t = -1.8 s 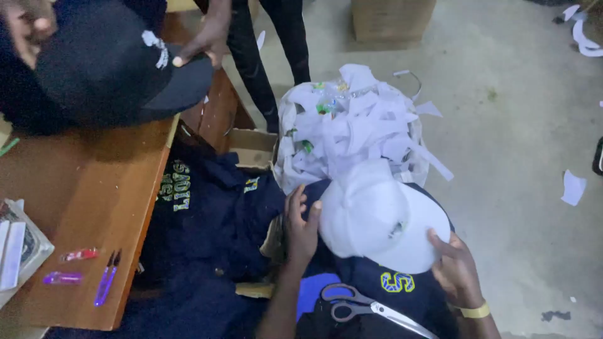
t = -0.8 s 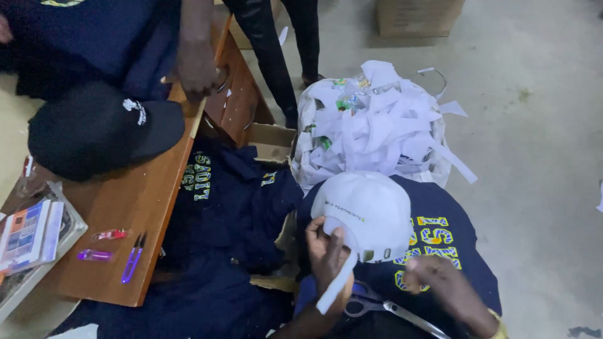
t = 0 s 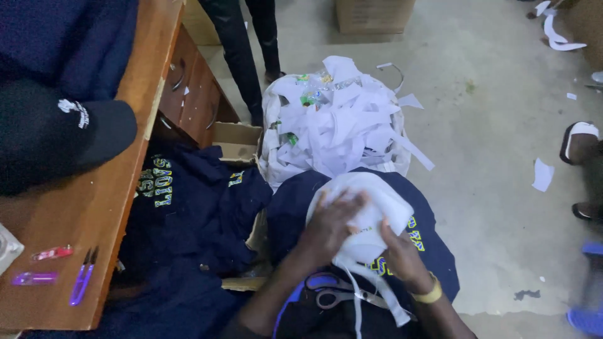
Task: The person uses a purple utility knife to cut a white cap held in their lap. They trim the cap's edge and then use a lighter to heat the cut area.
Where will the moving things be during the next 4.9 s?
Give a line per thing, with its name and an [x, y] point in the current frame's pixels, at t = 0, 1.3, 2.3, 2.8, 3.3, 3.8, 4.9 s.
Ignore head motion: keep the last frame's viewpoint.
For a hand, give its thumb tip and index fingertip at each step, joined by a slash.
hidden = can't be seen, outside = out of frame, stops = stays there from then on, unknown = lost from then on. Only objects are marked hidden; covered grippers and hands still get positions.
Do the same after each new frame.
white cap: [360, 215] [362, 227] [344, 229] [380, 230] [381, 234] stops
purple thread snips: [84, 276] [84, 276] [262, 262] [359, 254] [359, 256] [360, 262] [358, 263]
left hand: [358, 227]/[366, 200] [276, 260]/[286, 251] [285, 275]/[293, 256] [358, 265]/[367, 254] [363, 272]/[367, 255] [362, 279]/[370, 260] [362, 279]/[370, 263]
right hand: [385, 240]/[382, 218] [371, 242]/[376, 232] [365, 245]/[347, 252] [392, 255]/[391, 272] [393, 265]/[380, 265] [396, 264]/[380, 263] [397, 266]/[381, 260]

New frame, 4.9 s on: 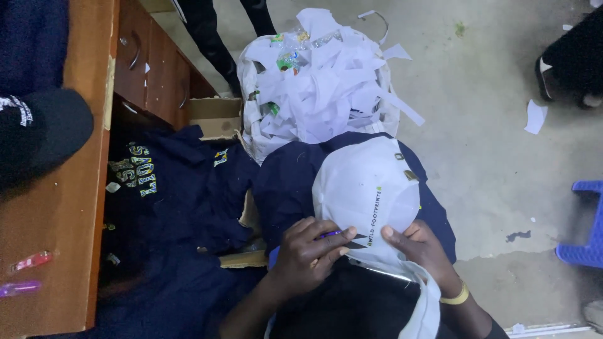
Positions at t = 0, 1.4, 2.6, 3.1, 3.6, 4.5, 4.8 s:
right hand: [383, 230]/[368, 224] [382, 233]/[367, 230] [383, 236]/[368, 228] [382, 238]/[367, 227] [382, 236]/[367, 226] [379, 237]/[365, 237] [380, 238]/[365, 230]

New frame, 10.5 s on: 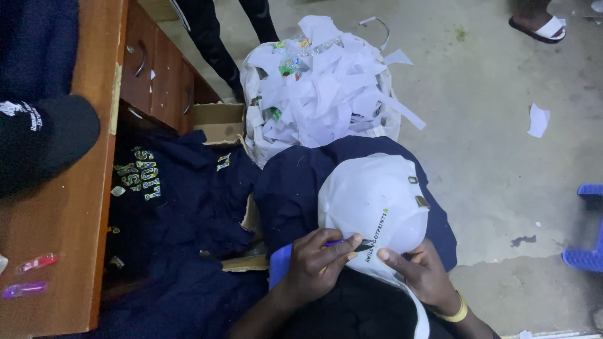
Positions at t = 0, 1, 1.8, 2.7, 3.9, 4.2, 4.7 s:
right hand: [380, 249]/[369, 233] [379, 250]/[366, 236] [381, 250]/[369, 237] [377, 252]/[367, 231] [380, 251]/[368, 244] stops

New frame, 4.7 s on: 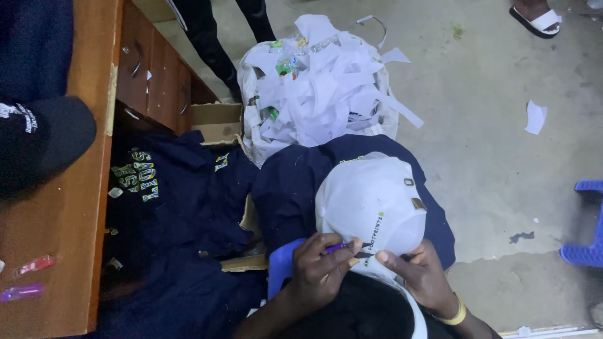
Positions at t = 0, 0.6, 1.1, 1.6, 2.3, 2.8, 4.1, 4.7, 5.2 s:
left hand: [356, 255]/[358, 243] [352, 249]/[355, 238] [344, 244]/[355, 240] [352, 252]/[355, 235] [350, 254]/[355, 236] [350, 256]/[354, 237] [349, 256]/[356, 234] [350, 249]/[355, 237] [351, 247]/[355, 240]

